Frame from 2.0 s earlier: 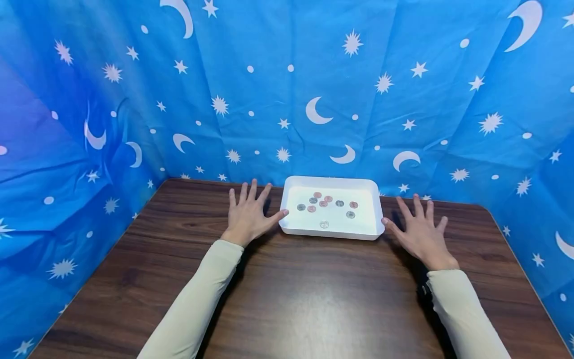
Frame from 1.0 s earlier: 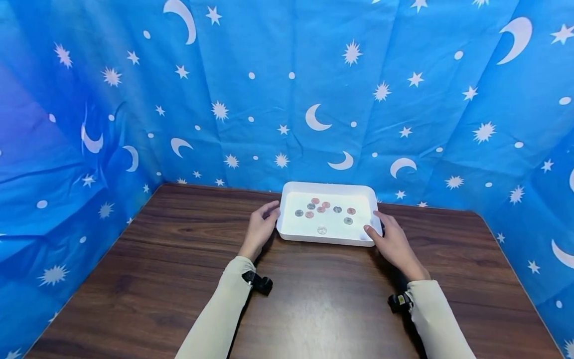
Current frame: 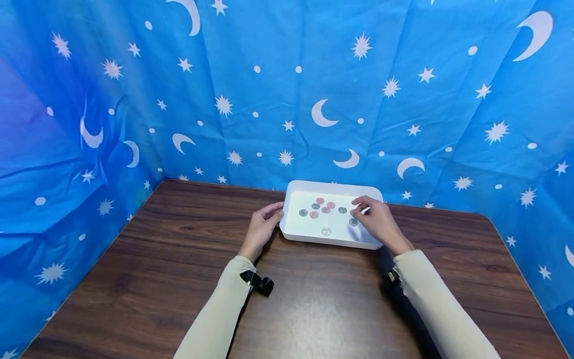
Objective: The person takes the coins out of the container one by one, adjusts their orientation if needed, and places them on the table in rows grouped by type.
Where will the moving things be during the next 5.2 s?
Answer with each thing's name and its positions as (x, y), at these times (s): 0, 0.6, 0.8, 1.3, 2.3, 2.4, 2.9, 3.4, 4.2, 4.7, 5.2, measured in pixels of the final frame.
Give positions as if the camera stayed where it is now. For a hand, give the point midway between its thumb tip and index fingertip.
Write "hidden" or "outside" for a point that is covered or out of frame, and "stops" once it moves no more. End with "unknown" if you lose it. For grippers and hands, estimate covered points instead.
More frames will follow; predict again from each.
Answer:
copper penny: (326, 209) (327, 210) (333, 214) (336, 221) (336, 223) (335, 223) (337, 222) (335, 225) (289, 261) stops
right hand: (339, 208) (317, 211) (323, 214) (326, 218) (324, 223) (323, 223) (323, 222) (325, 223) (283, 256) (285, 259) (305, 238)

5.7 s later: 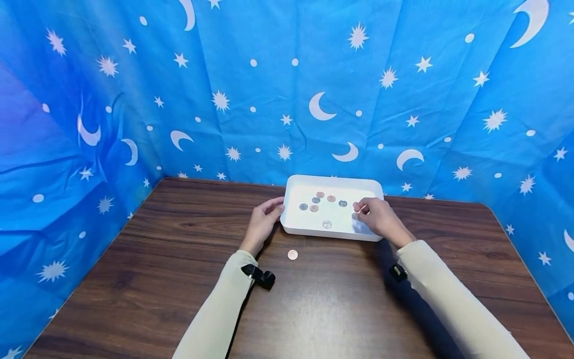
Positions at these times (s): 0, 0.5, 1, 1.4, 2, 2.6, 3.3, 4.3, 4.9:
silver coin: (356, 215) (346, 215) (331, 211) (332, 212) (331, 211) (335, 216) (333, 214) (332, 222) (311, 250)
right hand: (341, 214) (336, 219) (321, 211) (321, 210) (319, 212) (318, 213) (318, 214) (317, 222) (298, 249)

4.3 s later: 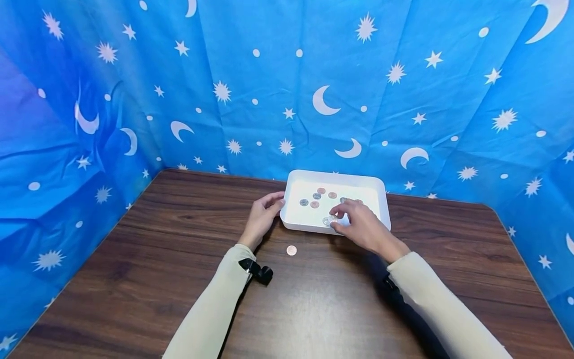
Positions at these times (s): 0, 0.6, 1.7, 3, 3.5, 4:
silver coin: (333, 219) (310, 248) (289, 271) stops
right hand: (317, 219) (297, 247) (275, 268) (276, 272) (284, 247) (314, 208)

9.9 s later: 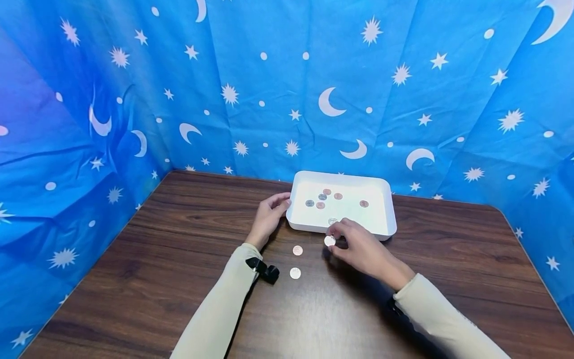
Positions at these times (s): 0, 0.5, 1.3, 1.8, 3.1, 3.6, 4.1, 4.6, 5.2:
dark silver coin: (329, 241) (317, 267) (315, 276) stops
right hand: (315, 239) (306, 266) (303, 273) (300, 274) (300, 273) (303, 266) (312, 233) (320, 214) (319, 220)

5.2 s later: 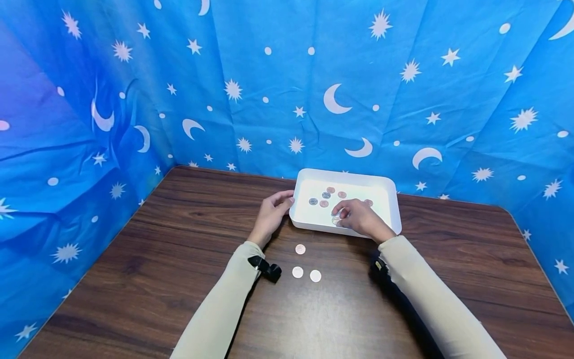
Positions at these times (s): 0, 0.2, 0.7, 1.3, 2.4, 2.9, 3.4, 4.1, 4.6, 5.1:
shiny silver quarter: (336, 220) (337, 219) (337, 219) (338, 220) (336, 224) (337, 223) (334, 217) (337, 219) (342, 219) (347, 215)

